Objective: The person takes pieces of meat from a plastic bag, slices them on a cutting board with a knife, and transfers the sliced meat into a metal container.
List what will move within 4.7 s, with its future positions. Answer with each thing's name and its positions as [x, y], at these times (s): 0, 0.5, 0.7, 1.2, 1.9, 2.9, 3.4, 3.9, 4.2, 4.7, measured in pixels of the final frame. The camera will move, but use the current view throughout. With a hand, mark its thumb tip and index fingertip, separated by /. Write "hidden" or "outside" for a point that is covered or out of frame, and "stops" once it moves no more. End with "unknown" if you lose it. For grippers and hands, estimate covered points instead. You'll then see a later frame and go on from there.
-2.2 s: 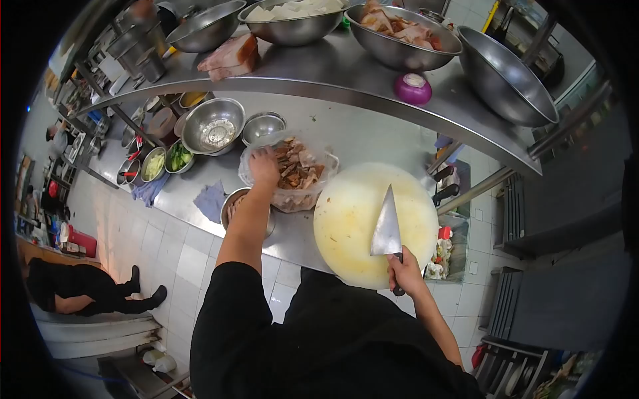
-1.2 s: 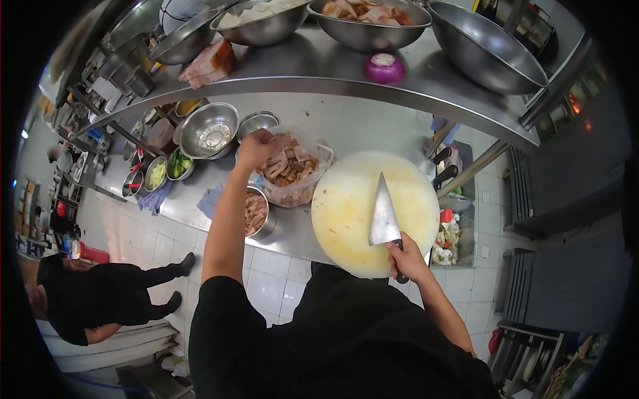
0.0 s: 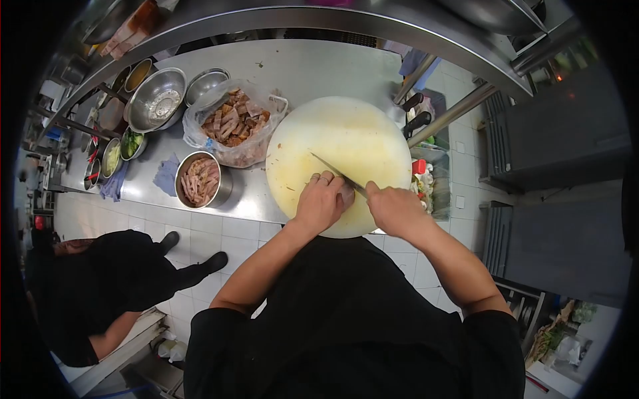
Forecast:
kitchen knife with black handle: [354, 186] [355, 187] [351, 186] [354, 191] [342, 195] [333, 202] [339, 196] [406, 184] [377, 187] [319, 188]
pale pink piece of meat: [345, 195] [342, 195] [342, 197] [340, 200] [339, 196] [339, 192] [331, 207] [345, 188] [352, 183] [301, 179]
left hand: [337, 197]/[340, 185] [333, 195]/[336, 183] [332, 195]/[336, 184] [329, 198]/[331, 188] [325, 203]/[326, 194] [320, 208]/[321, 202] [320, 209]/[320, 206] [344, 206]/[332, 181] [361, 190]/[341, 167] [316, 188]/[305, 170]
right hand: [371, 203]/[379, 196] [372, 201]/[381, 194] [368, 198]/[377, 192] [368, 205]/[378, 196] [359, 206]/[368, 197] [352, 213]/[360, 202] [350, 195]/[350, 185] [412, 198]/[408, 194] [384, 196]/[381, 192] [324, 207]/[315, 200]

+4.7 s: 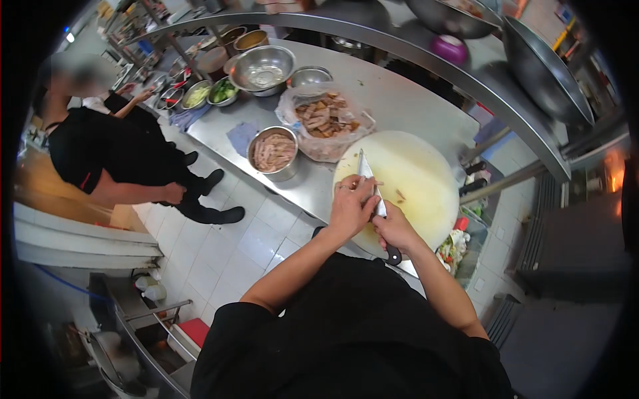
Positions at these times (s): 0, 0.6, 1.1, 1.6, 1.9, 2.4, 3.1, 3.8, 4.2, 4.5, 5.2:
kitchen knife with black handle: [376, 201] [372, 192] [430, 210] [430, 210] [432, 209] [438, 213] [409, 214] [392, 214] [399, 221] [393, 215] [427, 221]
pale pink piece of meat: [365, 188] [268, 144] hidden hidden hidden hidden hidden hidden hidden hidden hidden
left hand: [375, 200]/[372, 181] [297, 147]/[285, 130] [380, 198]/[383, 194] [275, 145]/[269, 143] [307, 106]/[304, 108] [317, 102]/[314, 100] [375, 208]/[377, 200] [377, 212]/[380, 209] [377, 211]/[380, 209] [377, 211]/[379, 209] [387, 214]/[398, 207]
right hand: [374, 219]/[369, 210] [376, 210]/[374, 203] [425, 227]/[426, 222] [426, 223]/[426, 218] [427, 222]/[428, 220] [430, 226]/[432, 223] [419, 233]/[426, 225] [410, 243]/[412, 236] [422, 244]/[422, 238] [417, 238]/[416, 233] [428, 234]/[425, 235]

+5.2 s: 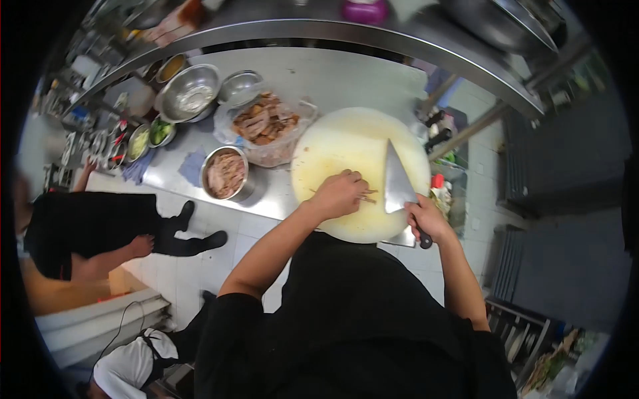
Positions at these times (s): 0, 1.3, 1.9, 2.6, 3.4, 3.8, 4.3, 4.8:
kitchen knife with black handle: [400, 193] [403, 188] [393, 185] [371, 187] [368, 186] [363, 181] [362, 186] [360, 179]
browned slab of meat: hidden hidden [334, 162] [359, 195] [360, 198] [359, 198] [358, 196] [354, 188]
left hand: [356, 199]/[365, 188] [258, 125]/[256, 119] [331, 167]/[327, 146] [347, 187]/[350, 180] [347, 187]/[348, 180] [345, 188]/[347, 181] [344, 188]/[347, 182] [339, 185]/[341, 179]
right hand: [405, 206]/[402, 206] [407, 200]/[405, 205] [403, 206]/[403, 196] [396, 209]/[395, 200] [393, 204]/[392, 196] [382, 194]/[381, 186] [389, 202]/[388, 196] [380, 191]/[387, 185]

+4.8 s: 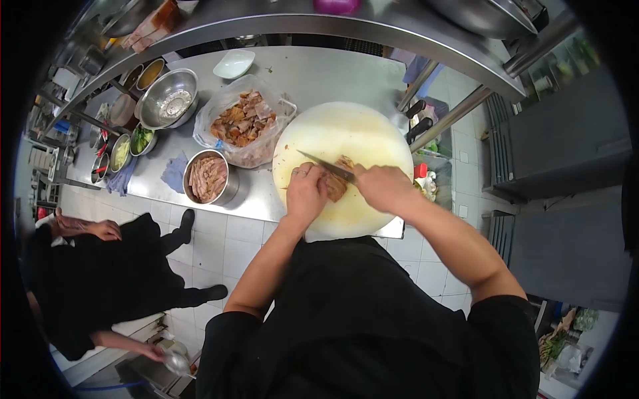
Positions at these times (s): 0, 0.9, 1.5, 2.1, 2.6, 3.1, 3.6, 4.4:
kitchen knife with black handle: [341, 174] [345, 169] [340, 174] [338, 178] [345, 182] [339, 187] [341, 179] [343, 180]
left hand: [321, 180]/[323, 174] [323, 189]/[320, 179] stops
right hand: [362, 183]/[369, 177] [358, 175]/[365, 169] [362, 185]/[367, 174] [364, 183]/[362, 178] [370, 190]/[371, 182] [367, 202]/[369, 195] [364, 186]/[364, 182] [360, 187]/[363, 181]

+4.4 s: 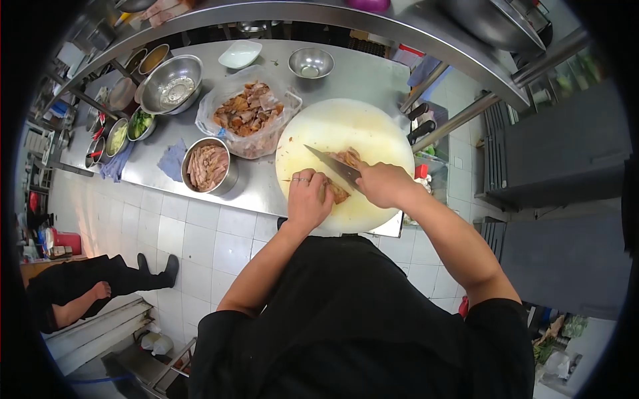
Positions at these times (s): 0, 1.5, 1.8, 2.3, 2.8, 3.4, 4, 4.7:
kitchen knife with black handle: [348, 175] [340, 190] [340, 180] [359, 167] [364, 188] [229, 168] [351, 169] [351, 164]
browned slab of meat: [341, 181] [343, 171] [345, 165] [340, 175] [340, 184] [207, 154] hidden hidden
left hand: [326, 187]/[324, 179] [323, 187]/[321, 180] [324, 188]/[321, 180] [349, 207]/[320, 154] [355, 197]/[344, 164] [213, 149]/[203, 144] [226, 146]/[212, 134] [265, 145]/[273, 118]
right hand: [365, 182]/[367, 177] [368, 208]/[365, 201] [350, 183]/[358, 188] [378, 187]/[378, 182] [369, 202]/[367, 201] [235, 178]/[236, 178] [356, 189]/[353, 182] [352, 183]/[352, 178]

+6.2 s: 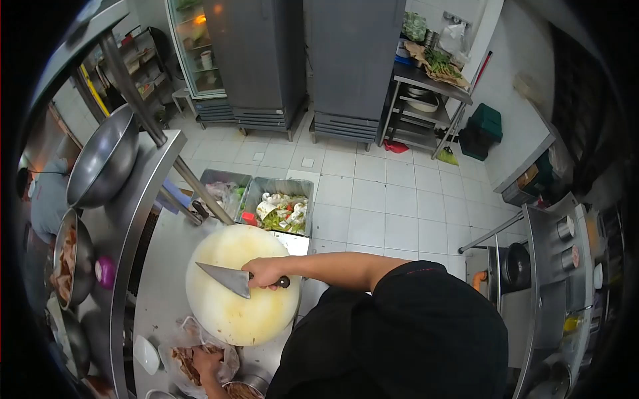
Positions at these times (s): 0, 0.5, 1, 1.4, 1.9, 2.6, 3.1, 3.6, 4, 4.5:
kitchen knife with black handle: [240, 280] [240, 280] [241, 285] [239, 285] [242, 265] [248, 277] [248, 281] [253, 293] [249, 299] [248, 295]
pink and brown chunk of meat: hidden hidden hidden [184, 366] [252, 291] [254, 290] [256, 295] [258, 301] [253, 296] [248, 294]
left hand: [220, 355]/[192, 341] [218, 355]/[201, 341] [203, 362]/[187, 357] [188, 369]/[182, 370] [245, 298]/[232, 297] [254, 297]/[246, 295] [255, 298]/[249, 299] [257, 302]/[254, 306] stops
right hand: [253, 286]/[251, 284] [254, 285]/[252, 284] [253, 287]/[248, 287] [255, 285]/[250, 285] [258, 256]/[247, 255] [255, 262]/[251, 258] [260, 269]/[254, 261] [261, 280]/[253, 270] [260, 284]/[251, 278] [255, 281]/[252, 277]

